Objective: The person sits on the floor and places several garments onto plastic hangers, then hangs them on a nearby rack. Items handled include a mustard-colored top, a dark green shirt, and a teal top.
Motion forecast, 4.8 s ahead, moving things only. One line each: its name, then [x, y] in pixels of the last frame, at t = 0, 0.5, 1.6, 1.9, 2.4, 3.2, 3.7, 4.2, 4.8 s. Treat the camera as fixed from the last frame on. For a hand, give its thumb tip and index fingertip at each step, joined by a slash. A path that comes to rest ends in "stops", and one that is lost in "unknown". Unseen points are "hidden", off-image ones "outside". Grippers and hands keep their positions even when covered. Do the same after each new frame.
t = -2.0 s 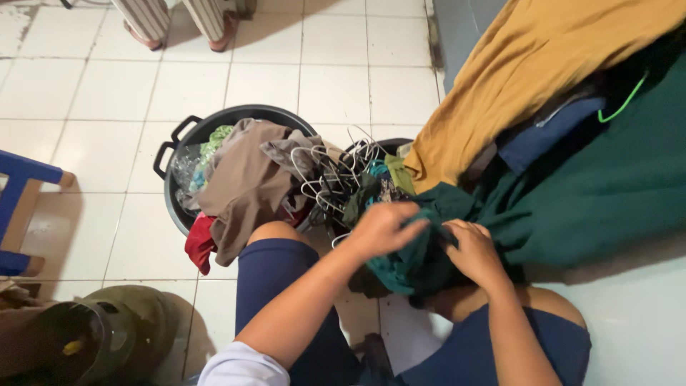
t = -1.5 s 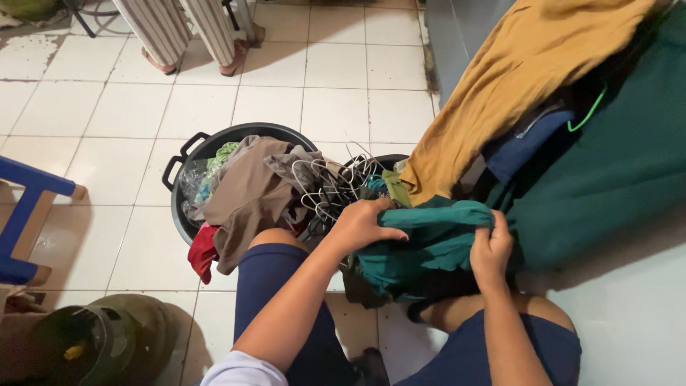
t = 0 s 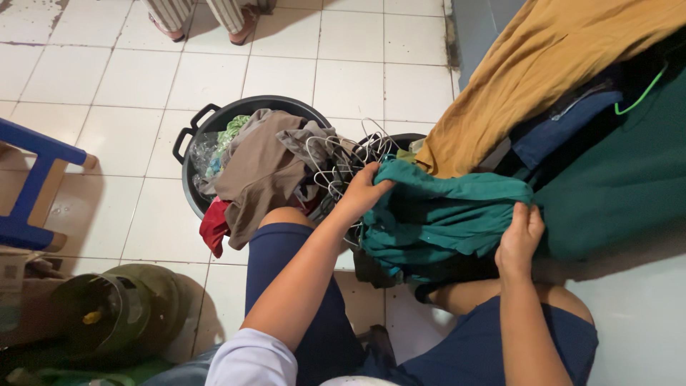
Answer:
green collared shirt: [442, 214] [440, 217] [447, 224] [436, 221] [403, 226] [389, 213] [382, 210] [379, 208] [381, 217]
white hanger: hidden hidden hidden hidden [333, 151] [370, 145] [392, 164] [418, 150] [441, 192]
left hand: [393, 181]/[390, 171] [394, 182]/[391, 172] [420, 215]/[414, 197] [414, 212]/[407, 194] [381, 181]/[378, 159] [351, 154]/[344, 151] [350, 156]/[352, 154] [339, 145]/[348, 144] [359, 156]/[370, 158]
right hand: [521, 202]/[512, 198] [516, 203]/[508, 200] [506, 199]/[499, 193] [480, 203]/[485, 188] [464, 210]/[471, 190] [450, 211]/[452, 197] [450, 215]/[455, 199] [446, 222]/[457, 197] [456, 209]/[465, 191]

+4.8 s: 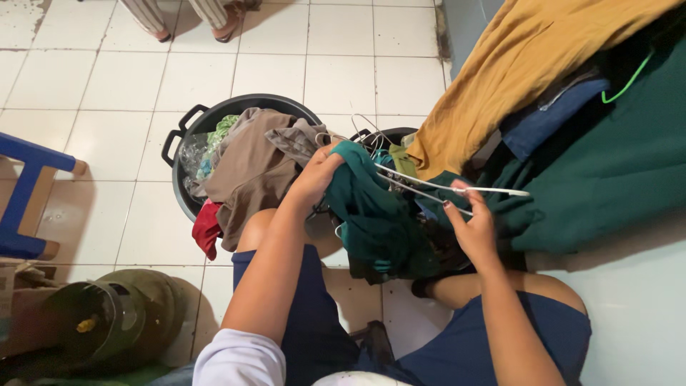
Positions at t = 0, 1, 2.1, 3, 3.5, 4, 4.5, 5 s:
green collared shirt: [370, 214] [383, 216] [398, 216] [401, 233] [392, 226] [388, 225] [393, 207] [389, 200]
white hanger: [429, 188] [472, 169] [428, 206] [430, 208] [432, 217] [432, 215] [449, 201] [443, 196]
left hand: [346, 153]/[357, 155] [383, 172]/[395, 164] [377, 164]/[378, 149] [406, 205]/[400, 196] [382, 176]/[376, 201] [385, 191]/[369, 202] [370, 163]/[364, 162] [359, 137]/[347, 137]
right hand: [446, 205]/[455, 186] [486, 204]/[487, 199] [432, 211]/[429, 205] [430, 211]/[429, 207] [432, 221]/[437, 221] [432, 220]/[439, 221] [456, 201]/[460, 207] [449, 199]/[451, 206]

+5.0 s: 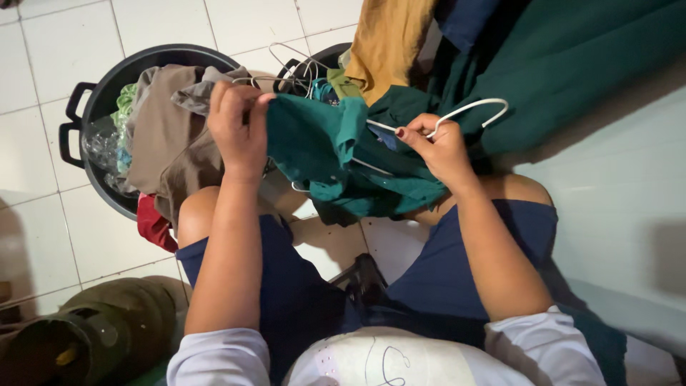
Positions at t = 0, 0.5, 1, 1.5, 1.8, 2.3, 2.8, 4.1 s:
green collared shirt: [332, 155] [364, 173] [364, 153] [355, 167] [356, 167] [358, 169] [353, 148] [377, 125]
white hanger: [391, 134] [382, 137] [404, 147] [404, 150] [404, 154] [400, 149] [348, 109] [335, 91]
left hand: [271, 92]/[256, 96] [345, 132]/[328, 109] [351, 195]/[352, 180] [305, 107]/[293, 85] [287, 108]/[285, 99] [317, 123]/[293, 94] [294, 113]/[271, 112] [290, 106]/[285, 124]
right hand: [400, 133]/[404, 140] [391, 143]/[389, 142] [406, 133]/[406, 132] [394, 149]/[396, 149] [401, 145]/[403, 145] [393, 150]/[398, 150] [418, 126]/[426, 104] [366, 173]/[380, 178]

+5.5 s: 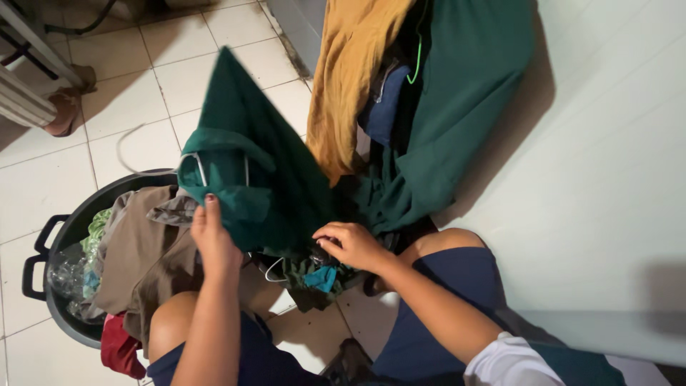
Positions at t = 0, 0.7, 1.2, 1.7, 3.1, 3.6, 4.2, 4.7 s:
green collared shirt: [252, 166] [264, 186] [261, 138] [275, 89] [303, 125] stops
white hanger: [204, 169] [243, 138] [231, 27] hidden hidden hidden hidden hidden
left hand: [212, 200]/[219, 201] [292, 197]/[284, 202] [273, 189]/[261, 166] [299, 200]/[277, 171] [314, 207]/[294, 174] [302, 221]/[282, 190] [261, 234]/[238, 210] [239, 238]/[215, 219]
right hand: [320, 242]/[316, 235] [302, 238]/[307, 235] [306, 118]/[301, 126] [349, 46]/[340, 41] [293, 148]/[283, 128] [348, 206]/[351, 180] [310, 254]/[308, 227] [294, 263]/[285, 244]

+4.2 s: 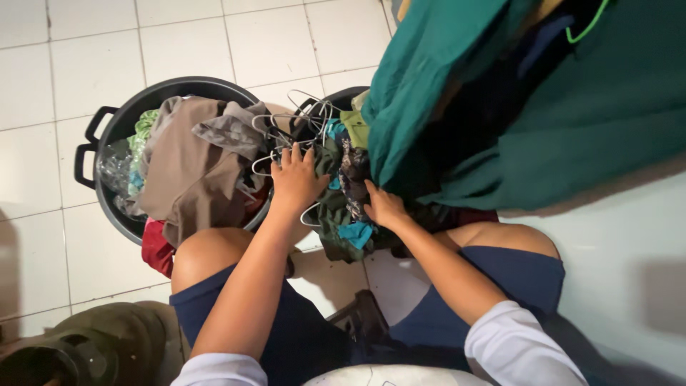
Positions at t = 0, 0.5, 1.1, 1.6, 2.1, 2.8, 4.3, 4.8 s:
black plastic hanger: hidden hidden hidden [322, 195] [374, 198] [482, 247] [429, 254] [403, 262]
teal top: [336, 130] [336, 130] [336, 130] [336, 130] [336, 130] [362, 175] [350, 211] [337, 203]
left hand: [328, 179]/[308, 148] [304, 179]/[281, 152] [296, 177]/[275, 152] [305, 178]/[282, 155] [318, 185]/[296, 167] [341, 202]/[324, 157] [336, 161]/[334, 164] [309, 139]/[301, 135]
right hand: [366, 208]/[369, 179] [351, 215]/[345, 193] [288, 157]/[279, 128] [316, 218]/[317, 198] [404, 161]/[408, 153] [596, 222]/[583, 221] [484, 202]/[477, 196] [451, 201]/[445, 197]

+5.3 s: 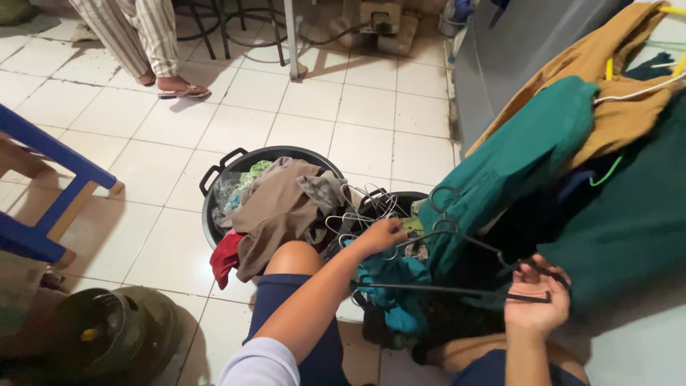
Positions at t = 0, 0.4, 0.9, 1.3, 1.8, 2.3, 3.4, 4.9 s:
black plastic hanger: [456, 257] [465, 243] [421, 249] [444, 283] [435, 269] [427, 274] [455, 244] [425, 245]
teal top: [391, 284] [388, 279] [382, 268] [388, 272] [396, 265] [384, 270] [384, 263] [390, 249]
left hand: [406, 235]/[400, 233] [374, 218]/[375, 223] [329, 190]/[333, 191] [379, 198]/[383, 201] [372, 187]/[377, 191] [361, 188]/[364, 190] [359, 190]/[361, 194] [369, 184]/[375, 187]
right hand: [554, 283]/[557, 273] [559, 277]/[559, 266] [471, 284]/[467, 258] [463, 270]/[450, 268] [461, 271]/[456, 264] [466, 261]/[455, 272] [478, 271]/[468, 266] [436, 268]/[432, 268]

